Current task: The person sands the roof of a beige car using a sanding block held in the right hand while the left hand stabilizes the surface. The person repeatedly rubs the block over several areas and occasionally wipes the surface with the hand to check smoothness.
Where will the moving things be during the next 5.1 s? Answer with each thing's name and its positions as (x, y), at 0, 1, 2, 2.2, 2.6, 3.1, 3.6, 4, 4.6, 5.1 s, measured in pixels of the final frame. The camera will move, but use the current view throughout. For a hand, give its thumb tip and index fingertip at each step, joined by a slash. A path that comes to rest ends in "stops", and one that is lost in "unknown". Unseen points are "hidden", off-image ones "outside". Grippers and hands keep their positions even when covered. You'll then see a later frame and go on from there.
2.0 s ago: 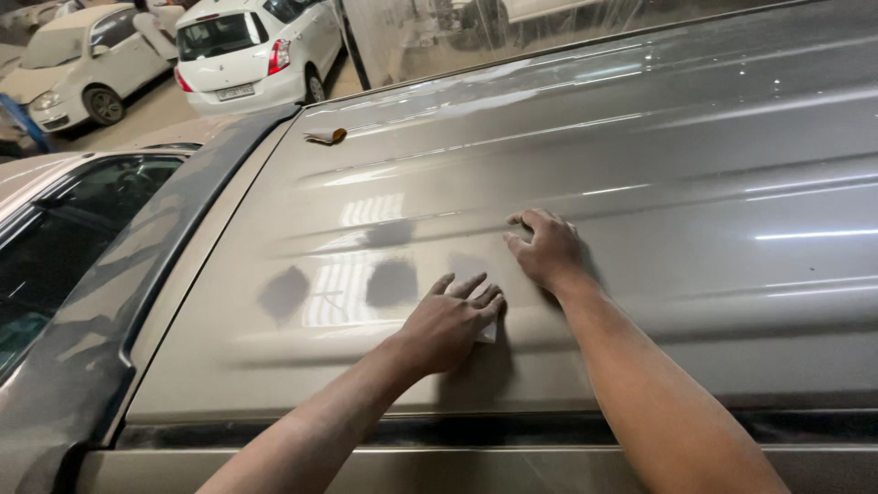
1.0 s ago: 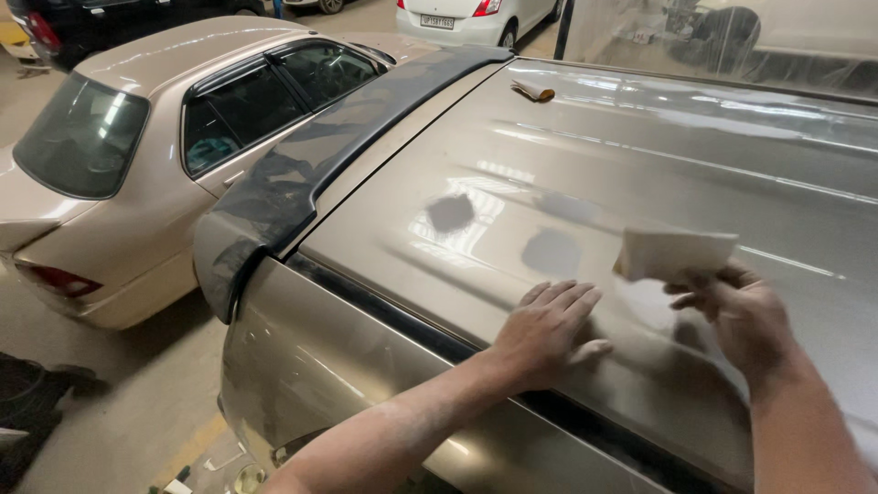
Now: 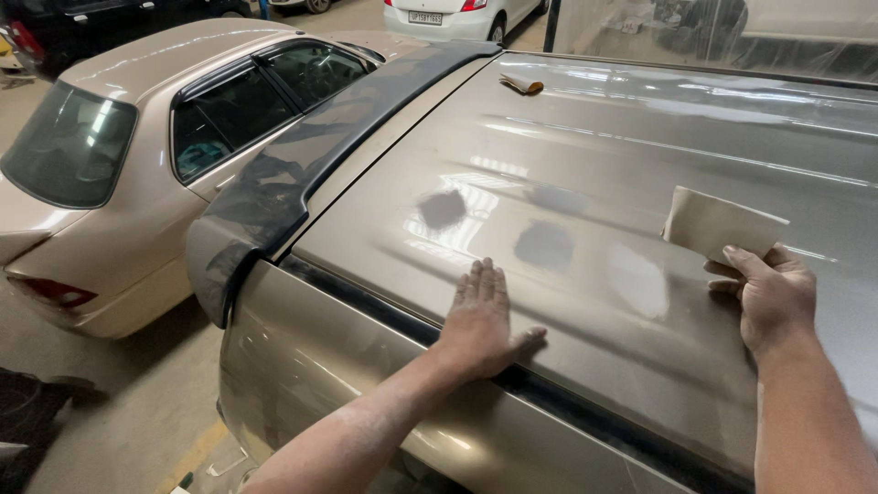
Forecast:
folded sandpaper sheet: (723, 228) (711, 230) (711, 229) (713, 230) (698, 230) (701, 233) (689, 229) (686, 230) (701, 240) (708, 243)
left hand: (544, 331)/(494, 267) (479, 295)/(453, 247) (558, 368)/(566, 302) (503, 341)/(508, 281) (510, 362)/(529, 290) (503, 365)/(535, 303) (447, 349)/(474, 280) (517, 385)/(569, 320) (482, 376)/(537, 318) (447, 358)/(493, 299)
right hand: (733, 249)/(731, 243) (721, 248)/(718, 242) (723, 249)/(721, 244) (721, 248)/(719, 242) (710, 249)/(708, 243) (713, 252)/(711, 245) (702, 248)/(701, 244) (699, 249)/(699, 245) (711, 258)/(710, 251) (723, 263)/(719, 259)

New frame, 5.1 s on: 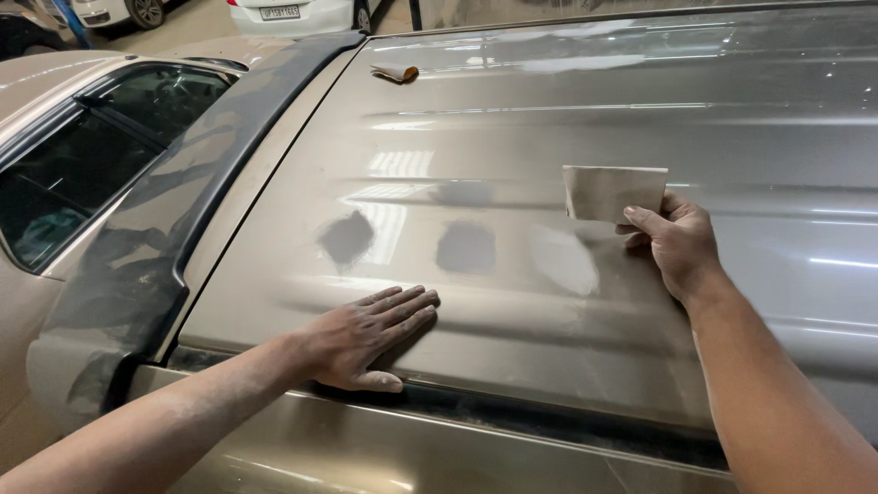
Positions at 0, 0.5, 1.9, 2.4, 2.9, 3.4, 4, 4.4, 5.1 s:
folded sandpaper sheet: (613, 193) (627, 192) (623, 187) (612, 188) (600, 189) (587, 187) (620, 195) (670, 212) (624, 253)
left hand: (403, 389)/(432, 308) (538, 408)/(570, 321) (417, 336)/(361, 279) (537, 366)/(480, 293) (522, 389)/(510, 308) (394, 367)/(396, 294) (502, 394)/(528, 309) (438, 375)/(456, 294) (472, 360)/(485, 284)
right hand: (630, 209)/(626, 206) (645, 208)/(640, 206) (640, 204)/(635, 201) (627, 203)/(623, 199) (615, 203)/(611, 199) (603, 204)/(604, 198) (638, 206)/(639, 195) (705, 216)/(705, 201) (634, 241)/(639, 240)

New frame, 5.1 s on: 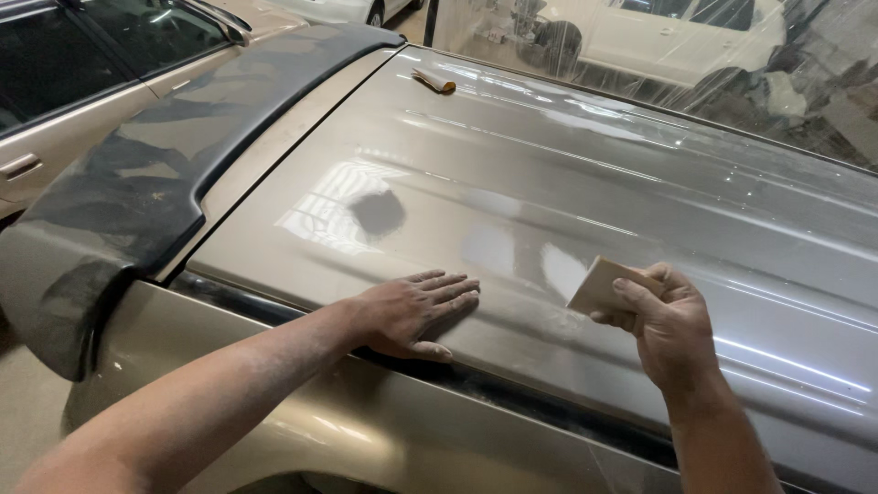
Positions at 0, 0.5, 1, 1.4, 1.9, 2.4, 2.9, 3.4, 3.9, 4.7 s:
folded sandpaper sheet: (610, 288) (513, 290) (512, 267) (556, 293) (508, 296) (553, 300) (532, 294) (539, 294) (535, 288) (470, 273)
left hand: (451, 358)/(475, 291) (429, 334)/(439, 266) (431, 328)/(436, 263) (430, 326)/(433, 261) (430, 329)/(431, 263) (423, 326)/(423, 262) (418, 327)/(415, 264) (409, 321)/(408, 262) stops
right hand: (622, 280)/(625, 280) (495, 317)/(475, 297) (496, 295)/(474, 281) (534, 319)/(512, 292) (485, 327)/(466, 297) (518, 335)/(501, 307) (511, 329)/(488, 307) (516, 325)/(491, 304) (509, 323)/(486, 300) (458, 312)/(436, 288)

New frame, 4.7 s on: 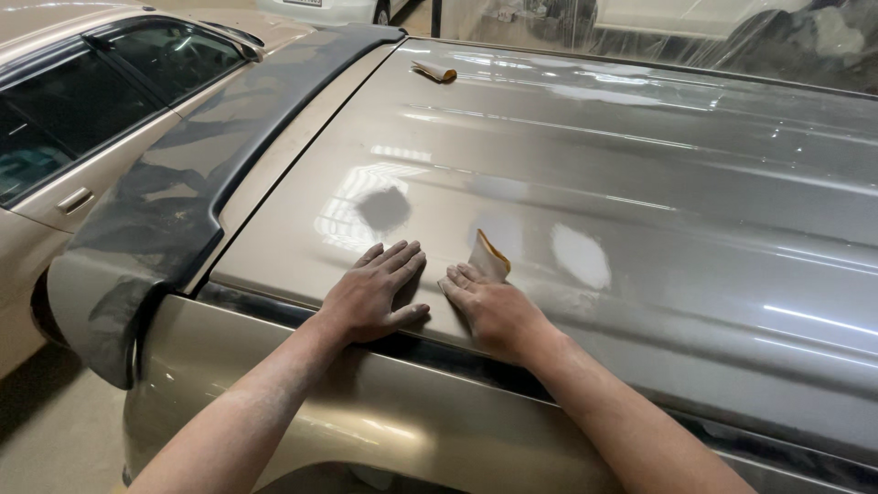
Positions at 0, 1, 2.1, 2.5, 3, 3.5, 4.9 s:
folded sandpaper sheet: (486, 261) (558, 270) (566, 282) (546, 274) (537, 269) (515, 249) (553, 257)
right hand: (476, 300)/(453, 279) (539, 302)/(514, 282) (543, 313)/(524, 289) (528, 304)/(505, 280) (516, 301)/(492, 278) (496, 291)/(477, 270) (532, 292)/(511, 271)

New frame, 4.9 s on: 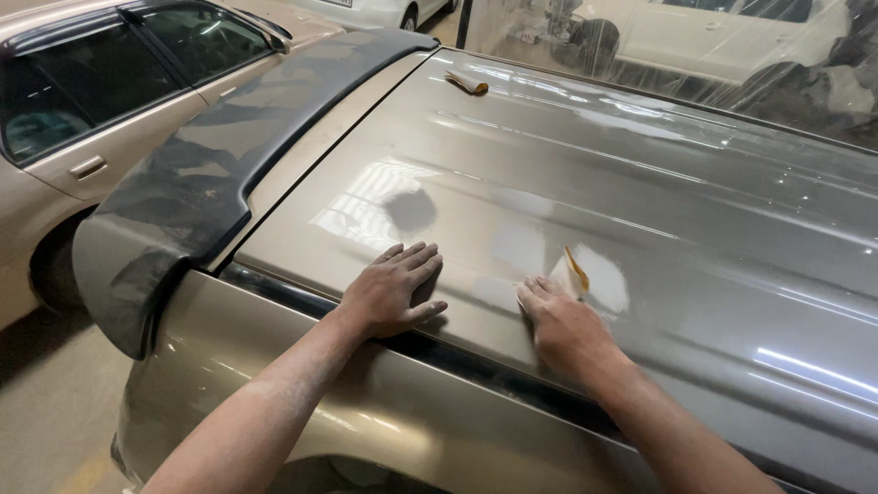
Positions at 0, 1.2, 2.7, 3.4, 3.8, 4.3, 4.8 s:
folded sandpaper sheet: (567, 276) (506, 264) (553, 286) (542, 287) (558, 270) (698, 303) (689, 305)
left hand: (446, 306)/(437, 252) (445, 306)/(437, 252) (449, 304)/(437, 252) (443, 303)/(433, 252) (443, 302)/(432, 249) (513, 385)/(533, 309) (462, 356)/(477, 288)
right hand: (543, 308)/(523, 285) (503, 300)/(479, 276) (542, 330)/(505, 307) (541, 330)/(506, 306) (540, 301)/(519, 281) (661, 298)/(668, 280) (639, 304)/(656, 284)

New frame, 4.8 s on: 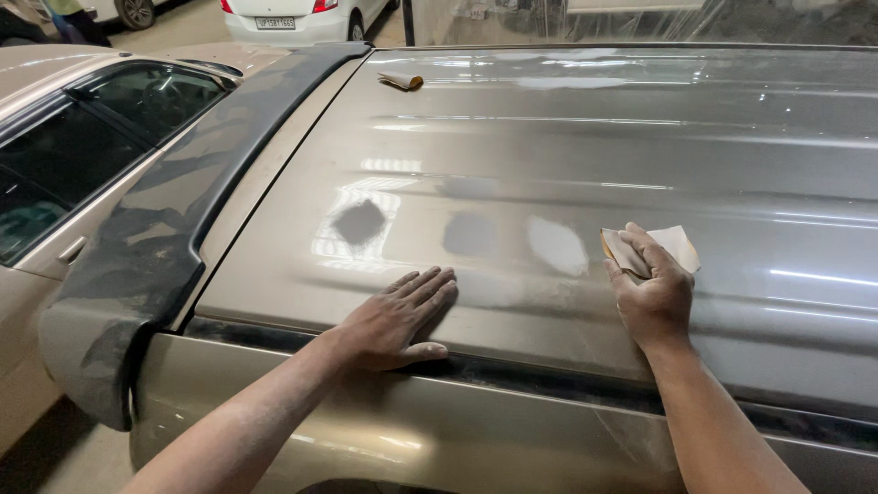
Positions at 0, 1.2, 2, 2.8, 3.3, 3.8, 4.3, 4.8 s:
folded sandpaper sheet: (658, 250) (472, 256) hidden hidden hidden hidden hidden hidden
left hand: (449, 351)/(452, 280) (478, 261)/(465, 256) (454, 293)/(465, 266) (454, 290)/(466, 264) (456, 285)/(462, 267) (459, 291)/(467, 267) (442, 305)/(454, 273) (440, 306)/(457, 274)
right hand: (611, 260)/(623, 236) (590, 257)/(590, 251) (587, 250)/(582, 246) (576, 254)/(574, 249) (577, 255)/(576, 248) (569, 259)/(568, 252) (570, 264)/(570, 252) (574, 263)/(575, 251)

